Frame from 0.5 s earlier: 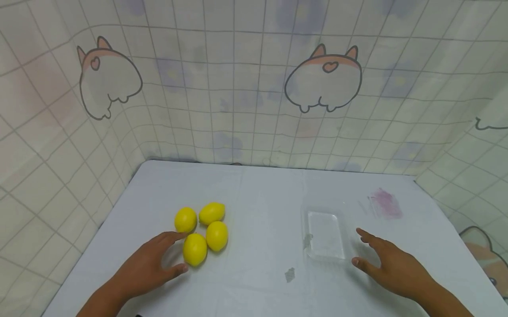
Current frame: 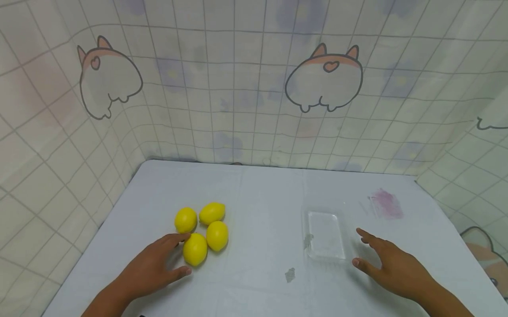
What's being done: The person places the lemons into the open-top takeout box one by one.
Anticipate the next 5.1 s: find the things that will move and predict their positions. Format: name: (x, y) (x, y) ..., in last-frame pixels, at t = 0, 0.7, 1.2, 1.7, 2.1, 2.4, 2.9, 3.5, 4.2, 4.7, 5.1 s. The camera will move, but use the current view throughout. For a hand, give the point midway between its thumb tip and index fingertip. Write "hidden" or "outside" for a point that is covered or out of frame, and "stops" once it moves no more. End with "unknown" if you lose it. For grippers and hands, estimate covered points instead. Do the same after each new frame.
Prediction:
yellow lemon: (195, 250) (195, 249) (195, 250) (193, 247) (195, 241) (202, 235) (223, 233) (243, 233) (257, 233) (265, 234) (271, 233)
left hand: (195, 249) (197, 245) (197, 245) (195, 242) (196, 237) (203, 233) (223, 229) (242, 231) (257, 230) (265, 230) (272, 229)

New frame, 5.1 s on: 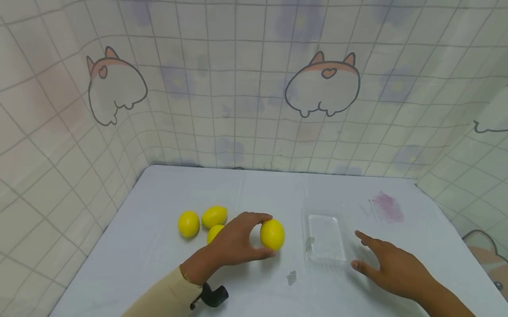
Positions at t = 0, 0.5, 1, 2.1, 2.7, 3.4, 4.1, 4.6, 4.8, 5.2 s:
yellow lemon: (272, 235) (280, 233) (289, 233) (307, 236) (317, 239) (326, 238) (333, 239) (336, 241) (338, 243) (340, 247)
left hand: (273, 232) (280, 230) (288, 230) (305, 233) (315, 235) (324, 235) (332, 236) (335, 238) stops

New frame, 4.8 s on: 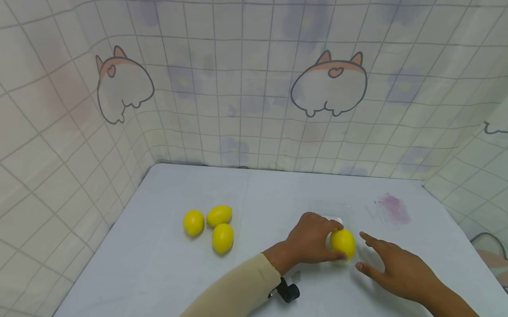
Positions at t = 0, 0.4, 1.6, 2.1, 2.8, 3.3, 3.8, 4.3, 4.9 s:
left hand: (340, 239) (338, 240) (336, 238) (332, 237) (315, 228) (297, 226) (276, 224) (256, 223) (237, 228)

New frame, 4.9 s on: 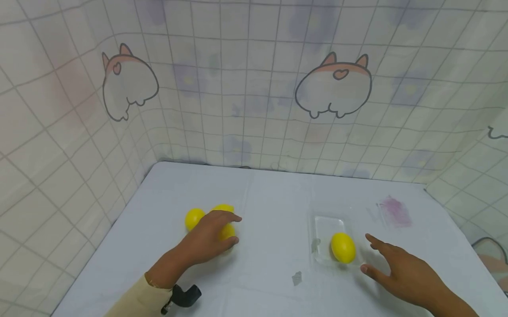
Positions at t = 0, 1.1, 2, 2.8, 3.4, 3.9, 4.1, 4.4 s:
yellow lemon: (228, 234) (224, 237) (229, 242) (231, 241) (243, 241) (255, 239) (261, 237) (268, 236)
left hand: (240, 228) (226, 234) (230, 239) (233, 239) (244, 238) (255, 235) (261, 234) (267, 232)

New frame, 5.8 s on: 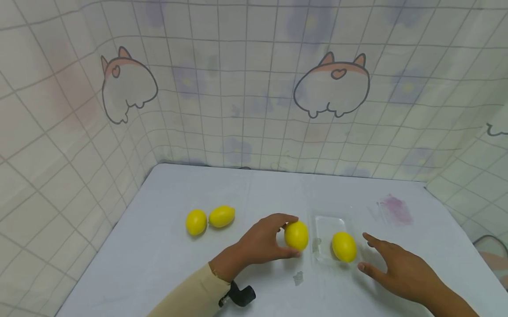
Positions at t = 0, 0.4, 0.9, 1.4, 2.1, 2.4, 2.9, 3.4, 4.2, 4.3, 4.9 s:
yellow lemon: (296, 236) (303, 236) (313, 236) (320, 236) (326, 238) (328, 239) (330, 243) stops
left hand: (297, 233) (304, 233) (313, 234) (319, 233) (326, 235) (329, 236) stops

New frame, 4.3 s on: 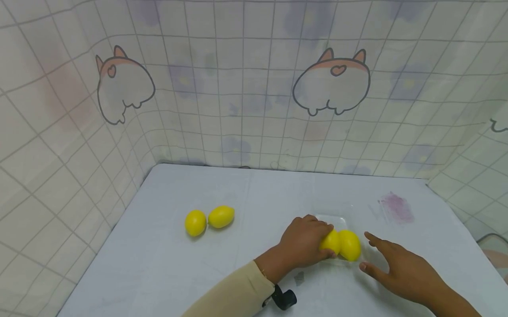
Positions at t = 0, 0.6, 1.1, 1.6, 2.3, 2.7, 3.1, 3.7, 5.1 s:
left hand: (331, 239) (331, 238) (331, 237) (324, 233) (289, 224) (270, 221) (251, 218) (226, 216) (199, 219)

